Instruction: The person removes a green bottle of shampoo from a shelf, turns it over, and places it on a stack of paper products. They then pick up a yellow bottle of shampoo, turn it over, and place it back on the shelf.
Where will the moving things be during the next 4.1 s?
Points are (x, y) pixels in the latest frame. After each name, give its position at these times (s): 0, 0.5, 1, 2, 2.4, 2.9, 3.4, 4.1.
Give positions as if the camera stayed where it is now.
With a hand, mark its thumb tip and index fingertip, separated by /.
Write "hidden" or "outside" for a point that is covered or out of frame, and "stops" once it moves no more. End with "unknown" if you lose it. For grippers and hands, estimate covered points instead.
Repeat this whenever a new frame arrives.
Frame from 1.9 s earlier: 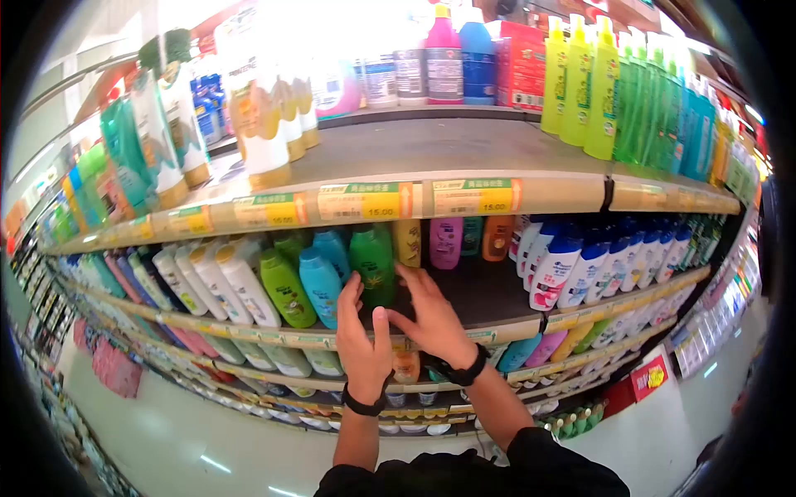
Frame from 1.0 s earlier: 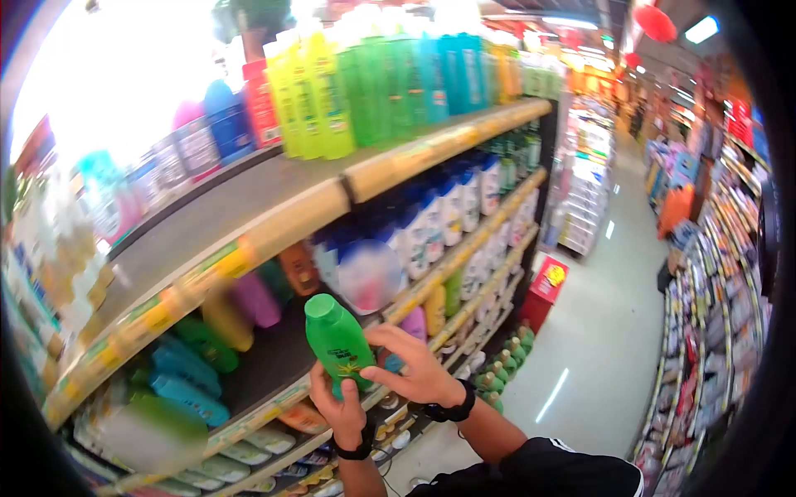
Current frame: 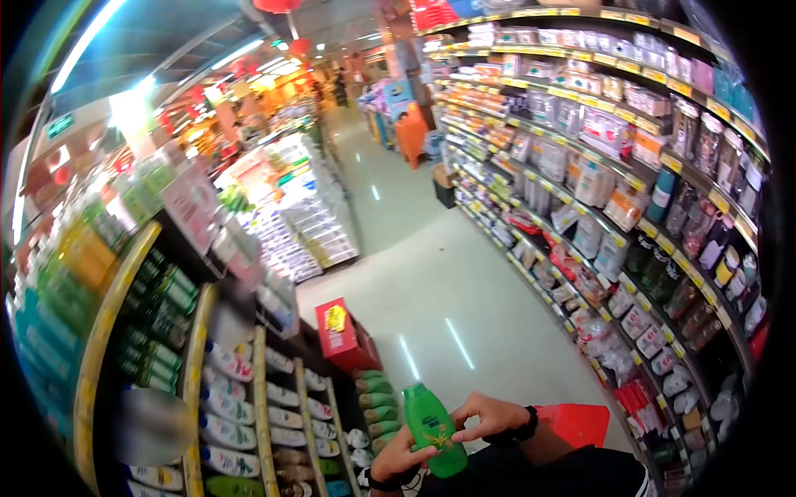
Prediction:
green shampoo bottle: (433, 430) (438, 372) (378, 269) (375, 192) (366, 182) (344, 167) (340, 166) (334, 149)
left hand: (438, 447)/(441, 430) (434, 381)/(446, 377) (373, 272)/(380, 285) (374, 184)/(373, 197) (364, 177)/(365, 187) (341, 165)/(343, 168) (336, 161)/(338, 166) (333, 143)/(331, 151)
right hand: (452, 440)/(455, 438) (450, 370)/(445, 373) (379, 260)/(380, 265) (378, 184)/(377, 189) (366, 174)/(368, 180) (347, 162)/(346, 166) (342, 161)/(344, 166) (336, 145)/(335, 149)

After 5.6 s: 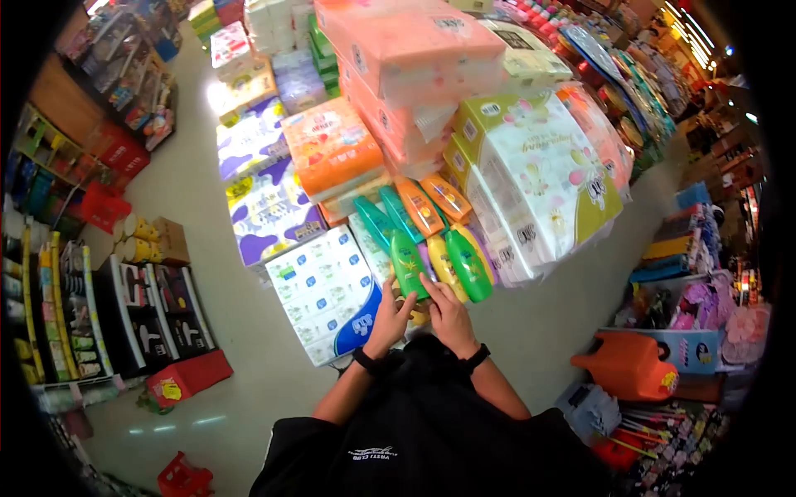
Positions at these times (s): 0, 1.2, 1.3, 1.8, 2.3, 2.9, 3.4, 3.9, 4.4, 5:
green shampoo bottle: (408, 266) (394, 218) (394, 218) (394, 218) (394, 218) (394, 218) hidden hidden hidden hidden
left hand: (414, 295)/(399, 275) (404, 249)/(383, 240) (405, 264)/(390, 253) (359, 433)/(359, 428) (326, 475)/(333, 470) (205, 486)/(203, 481) (187, 483)/(187, 477) outside outside (137, 491)/(137, 487)
right hand: (434, 304)/(424, 276) (448, 300)/(444, 297) (454, 301)/(456, 302) (362, 412)/(382, 406) outside/(282, 490) outside/(237, 489) (212, 485)/(222, 475) outside/(198, 493) outside (146, 493)/(147, 488)

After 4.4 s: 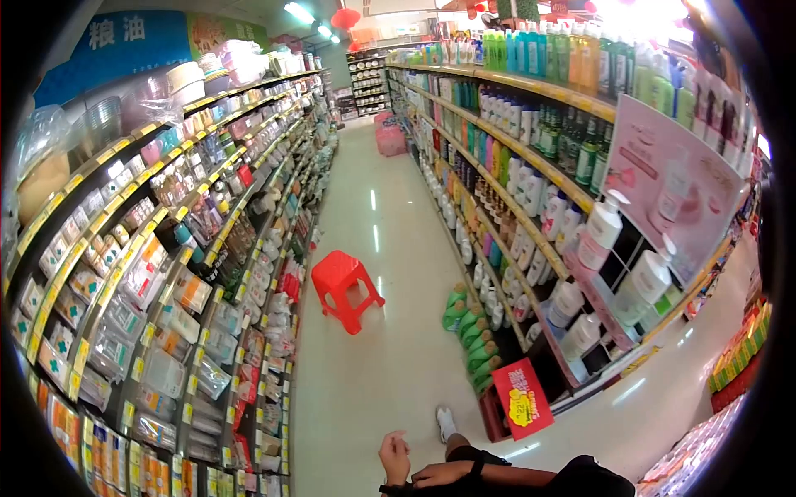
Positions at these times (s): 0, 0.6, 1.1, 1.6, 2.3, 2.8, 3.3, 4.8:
green shampoo bottle: hidden hidden (475, 95) (475, 95) (475, 95) (475, 95) (477, 93) (464, 127)
left hand: (398, 437)/(404, 435) (395, 302)/(401, 305) (416, 275)/(423, 279) (392, 210)/(397, 214) (411, 174)/(412, 178) (444, 115)/(445, 113) (464, 88)/(464, 78) (445, 115)/(453, 114)
right hand: (415, 486)/(417, 487) (399, 334)/(406, 338) (443, 270)/(446, 274) (433, 216)/(433, 219) (450, 151)/(445, 155) (448, 106)/(460, 103) (461, 84)/(468, 80) (438, 112)/(443, 113)

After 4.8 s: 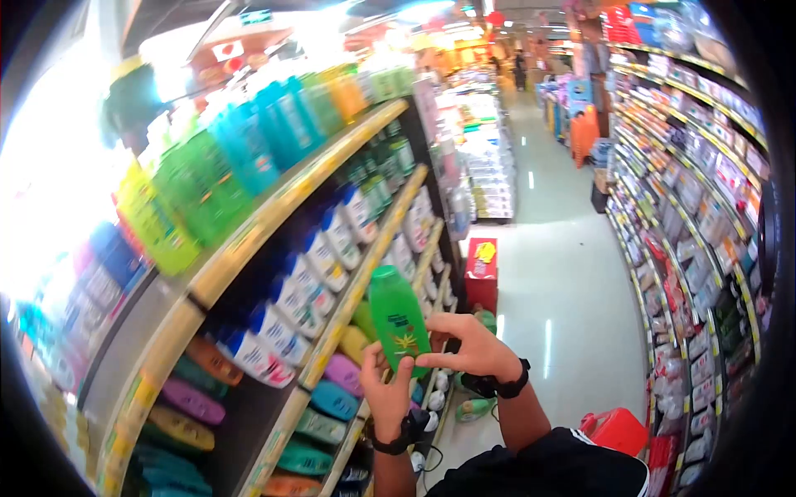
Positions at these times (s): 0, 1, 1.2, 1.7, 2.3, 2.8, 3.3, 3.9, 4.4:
green shampoo bottle: (398, 319) (594, 225) (573, 205) (562, 194) (561, 194) (547, 166) (529, 149) (527, 138) (520, 134)
left hand: (409, 354)/(391, 338) (592, 233)/(591, 220) (573, 208)/(571, 199) (560, 188)/(558, 184) (564, 185)/(561, 189) (548, 157)/(547, 160) (529, 142)/(526, 145) (529, 132)/(525, 134) (523, 129)/(520, 132)
right hand: (421, 366)/(420, 338) (609, 225)/(608, 218) (583, 202)/(584, 200) (567, 187)/(568, 186) (569, 182)/(571, 186) (551, 160)/(554, 163) (532, 144)/(532, 146) (531, 132)/(531, 134) (525, 128)/(524, 128)

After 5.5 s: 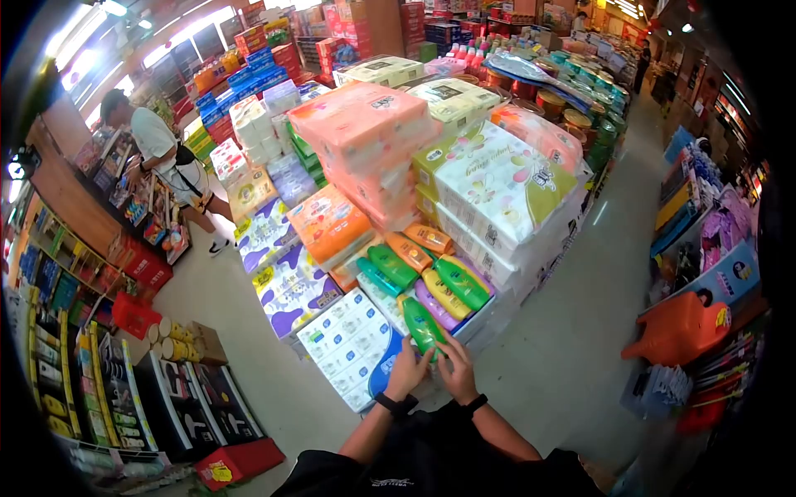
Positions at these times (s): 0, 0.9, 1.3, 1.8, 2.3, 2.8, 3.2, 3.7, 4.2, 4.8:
green shampoo bottle: (423, 328) (424, 304) stops
green shampoo bottle: (461, 283) (461, 283) (461, 283) (472, 296) (498, 316) (515, 345) (512, 409) outside outside outside
left hand: (434, 352)/(412, 339) (437, 332)/(421, 318) (431, 332)/(418, 320) (481, 326)/(473, 322) (509, 319)/(506, 322) (529, 350)/(521, 348) (531, 416)/(514, 410) outside outside outside
right hand: (440, 358)/(441, 343) (447, 336)/(438, 322) (473, 300)/(474, 280) (482, 314)/(487, 290) (521, 318)/(509, 309) (537, 329)/(518, 345) (538, 399)/(513, 414) outside outside outside

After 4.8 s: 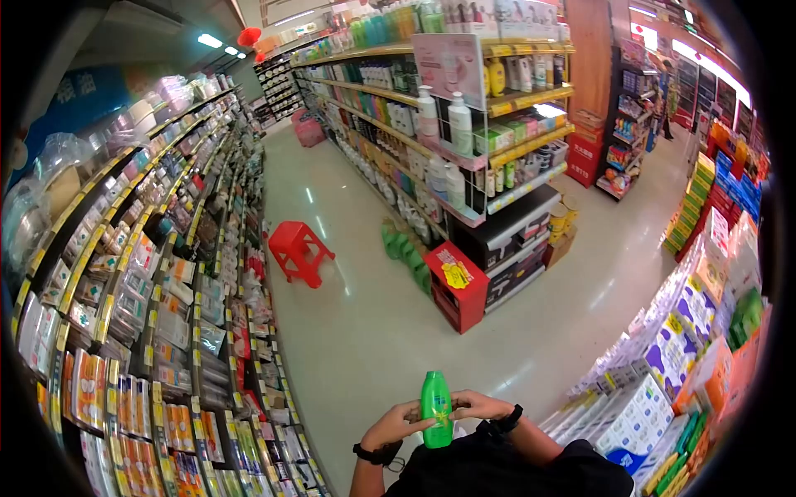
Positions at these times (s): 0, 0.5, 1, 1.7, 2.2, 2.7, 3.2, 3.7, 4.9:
green shampoo bottle: (437, 410) (383, 346) (336, 261) (327, 173) (327, 145) (321, 130) (336, 116) (350, 88) (362, 73)
left hand: (434, 422)/(437, 411) (379, 350)/(383, 350) (325, 260)/(329, 261) (319, 174)/(322, 175) (319, 147)/(322, 146) (312, 132)/(314, 129) (326, 117)/(329, 114) (343, 93)/(344, 87) (352, 76)/(353, 70)
right hand: (449, 417)/(434, 411) (391, 346)/(386, 345) (338, 258)/(339, 258) (327, 170)/(331, 164) (328, 142)/(331, 139) (317, 129)/(322, 125) (331, 114)/(337, 111) (336, 92)/(343, 85) (354, 73)/(358, 69)

